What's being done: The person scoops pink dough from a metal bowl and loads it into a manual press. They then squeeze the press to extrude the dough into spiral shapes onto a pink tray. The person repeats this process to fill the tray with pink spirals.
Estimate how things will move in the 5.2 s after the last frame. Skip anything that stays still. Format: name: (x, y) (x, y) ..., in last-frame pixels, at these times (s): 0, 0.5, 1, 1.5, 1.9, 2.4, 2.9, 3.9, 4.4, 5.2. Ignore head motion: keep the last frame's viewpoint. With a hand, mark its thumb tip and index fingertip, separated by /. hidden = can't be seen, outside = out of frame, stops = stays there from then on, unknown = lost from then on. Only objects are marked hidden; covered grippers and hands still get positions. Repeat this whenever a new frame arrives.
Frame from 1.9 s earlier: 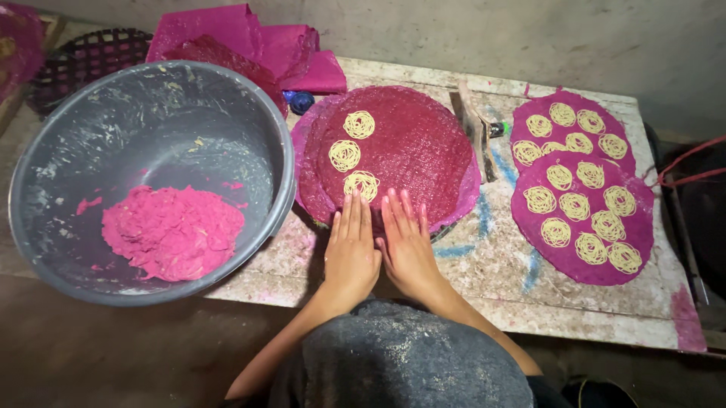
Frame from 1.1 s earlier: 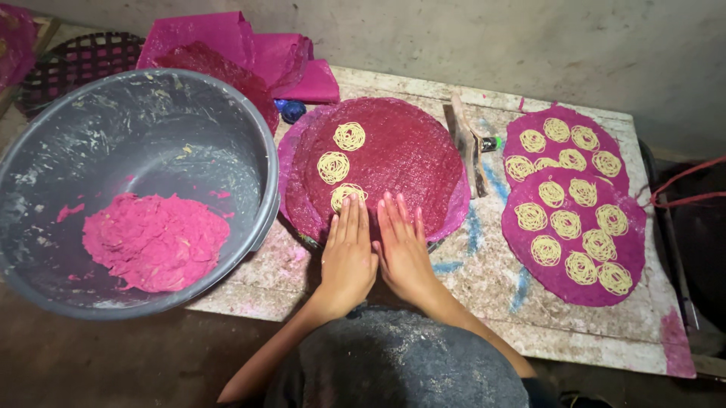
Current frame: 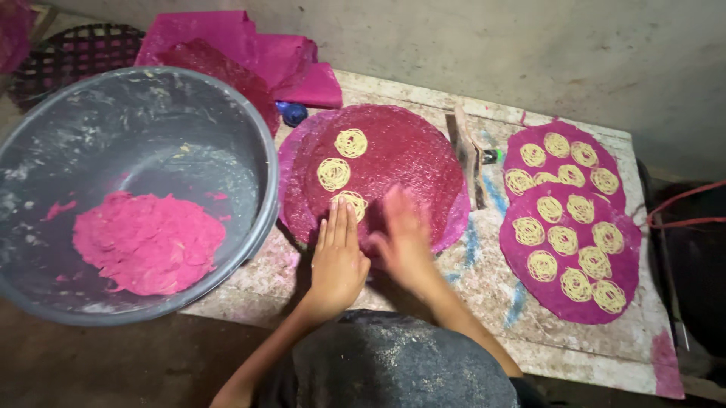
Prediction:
wooden hand dough press: (467, 155) (467, 141) (366, 197) outside outside outside (8, 250) outside outside outside
large grey bowl: (130, 195) (130, 195) (130, 195) (130, 195) (130, 195) (130, 195) (130, 195) (176, 233) outside (66, 201)
lump of pink dough: (150, 243) (150, 243) (150, 243) (150, 243) (150, 243) (150, 243) (150, 243) (136, 294) outside (39, 266)
metal dough scooping knife: hidden hidden hidden hidden hidden hidden hidden hidden (191, 156) (200, 110)
left hand: (361, 255)/(347, 206) (325, 291)/(321, 246) (299, 289)/(250, 227) (93, 392)/(118, 366) outside (74, 303)/(85, 275) (121, 261)/(97, 237) outside outside outside
right hand: (375, 236)/(392, 193) (472, 160)/(486, 158) (427, 228)/(417, 222) outside/(119, 360) (69, 346)/(63, 320) (25, 268)/outside (113, 282)/(120, 258) (281, 263)/(298, 224) (86, 282)/(105, 233) (214, 119)/(205, 123)

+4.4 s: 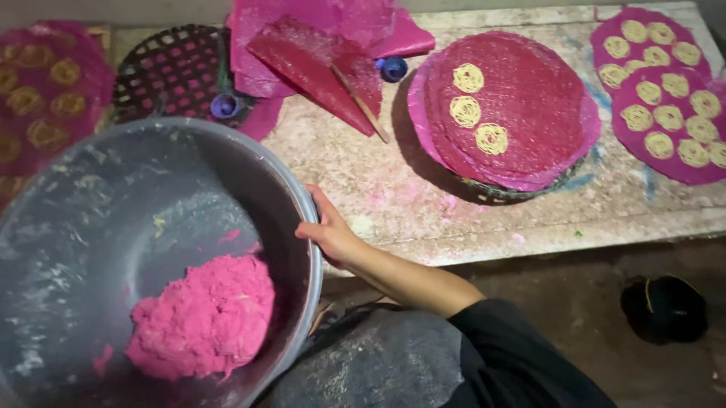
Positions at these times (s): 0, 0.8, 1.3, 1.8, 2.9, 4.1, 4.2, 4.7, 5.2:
wooden hand dough press: (193, 248) (217, 285) (158, 383) (157, 294) (162, 275) (262, 229) (249, 221) (186, 200) (160, 193)
large grey bowl: (142, 272) (256, 170) (282, 174) stops
lump of pink dough: (204, 317) (297, 209) (313, 224) stops
metal dough scooping knife: (358, 102) (371, 46) (381, 7) hidden (336, 220) (300, 223) (291, 223) (295, 228) (309, 232)
left hand: (134, 346)/(134, 338) (256, 325)/(257, 314) (210, 365)/(197, 366) (190, 280)/(137, 281) (206, 271)/(155, 262) (281, 251)/(231, 217) (285, 249)/(230, 215) (212, 224)/(141, 199) (210, 191)/(109, 191)
right hand: (301, 233)/(297, 191) (341, 70)/(326, 77) (381, 42)/(376, 45) (310, 275)/(311, 267) (345, 229)/(332, 235) (351, 218)/(336, 211) (326, 223)/(315, 212) (310, 246)/(281, 228) (325, 255)/(296, 240)

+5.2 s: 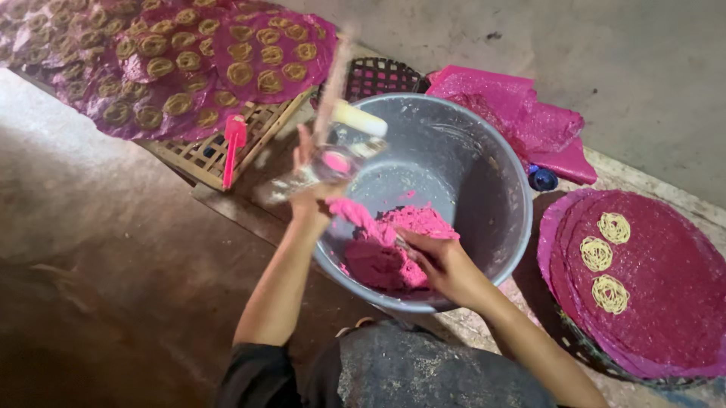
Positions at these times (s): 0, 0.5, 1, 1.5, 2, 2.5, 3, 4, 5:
wooden hand dough press: (331, 142) (568, 297) outside outside outside outside (662, 289) (637, 248) (657, 247)
round tray lined with pink mesh: (638, 283) (638, 283) (638, 283) (620, 269) (606, 283) (616, 291) (646, 275) stops
left hand: (360, 161)/(306, 121) (498, 345)/(518, 322) outside/(716, 407) (669, 293)/(696, 256) (550, 246)/(541, 227) (548, 304)/(515, 282) (607, 193)/(661, 189) (573, 172)/(593, 175) (549, 273)/(564, 245)
right hand: (412, 258)/(400, 231) (685, 289)/(647, 215) outside outside outside outside/(701, 337) (712, 322)/(647, 339) (674, 278)/(655, 312) (718, 279)/(660, 298)

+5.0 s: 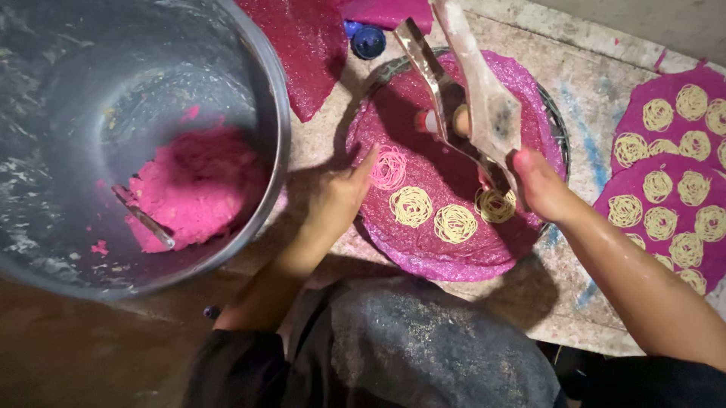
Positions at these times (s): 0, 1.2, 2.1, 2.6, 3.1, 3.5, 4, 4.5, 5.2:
wooden hand dough press: (476, 119) (447, 91) (492, 57) (538, 87) (573, 87) (511, 109) (488, 76) (494, 73) (521, 44)
left hand: (372, 182)/(379, 145) outside/(369, 12) (372, 127)/(397, 91) (406, 97)/(416, 95) (392, 109)/(394, 107) (410, 37)/(452, 18) outside outside (456, 53)/(463, 53)
right hand: (527, 153)/(485, 175) (489, 105)/(482, 146) (529, 88)/(504, 121) (583, 127)/(533, 141) (618, 138)/(549, 138) (558, 129)/(513, 162) (524, 102)/(510, 118) (528, 93)/(522, 133) (557, 75)/(544, 109)

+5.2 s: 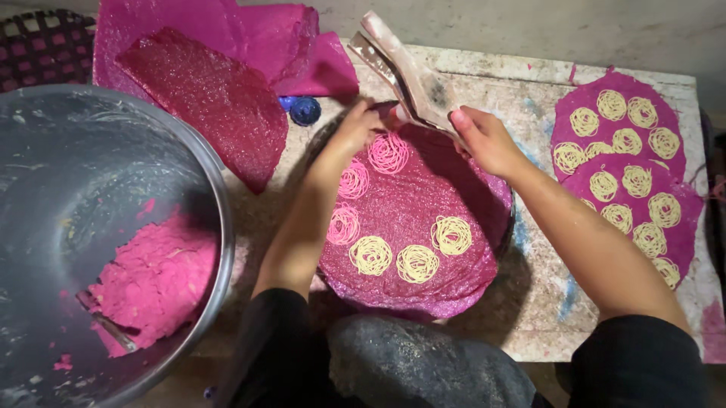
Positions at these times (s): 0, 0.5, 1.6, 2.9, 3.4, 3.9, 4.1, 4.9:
wooden hand dough press: (420, 93) (442, 140) (462, 117) (526, 144) outside (171, 356) (54, 299) outside
left hand: (374, 107)/(383, 104) (358, 80)/(392, 72) (380, 53)/(402, 72) (480, 171)/(493, 120) outside/(375, 382) outside/(176, 354) (86, 355)/(101, 334) outside
right hand: (456, 113)/(459, 141) (488, 145)/(474, 184) (494, 128)/(501, 147) (559, 202)/(528, 186) outside/(429, 396) (253, 233)/(241, 238) (74, 244)/outside (62, 275)/(64, 270)

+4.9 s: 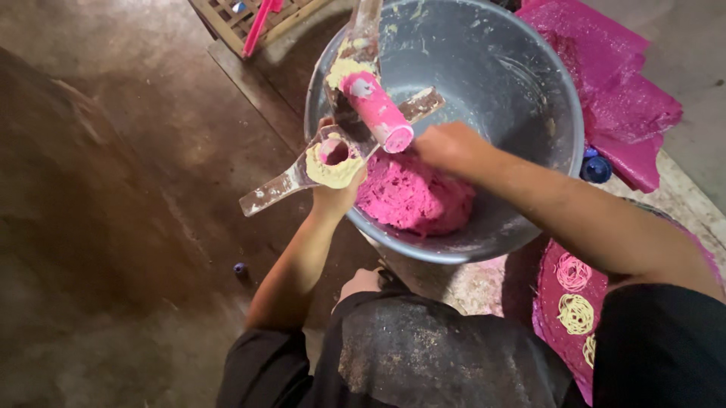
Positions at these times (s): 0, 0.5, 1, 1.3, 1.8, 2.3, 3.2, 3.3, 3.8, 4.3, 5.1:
wooden hand dough press: (346, 125) (353, 101) (436, 145) (423, 146) (424, 124) (418, 117) (440, 140) (434, 141) (405, 104) (533, 188) outside
metal dough scooping knife: hidden (452, 200) (524, 147) (475, 162) (474, 149) (476, 193) (486, 183) (477, 178) (463, 192) (492, 202) (554, 224)
left hand: (362, 162)/(350, 144) (370, 129)/(360, 112) (430, 172)/(425, 150) (432, 168)/(426, 132) (431, 151)/(408, 111) (425, 146)/(420, 101) (435, 177)/(439, 127) (428, 173)/(438, 126) (414, 129)/(388, 76) (469, 243)/(486, 222) (665, 365)/(696, 359)
right hand: (424, 149)/(419, 146) (471, 203)/(458, 197) (554, 170)/(532, 158) (520, 169)/(505, 155) (501, 210)/(498, 154) (479, 208)/(474, 176) (506, 193)/(500, 173) (487, 196)/(481, 179) (462, 203)/(465, 172) (640, 212)/(632, 135) outside

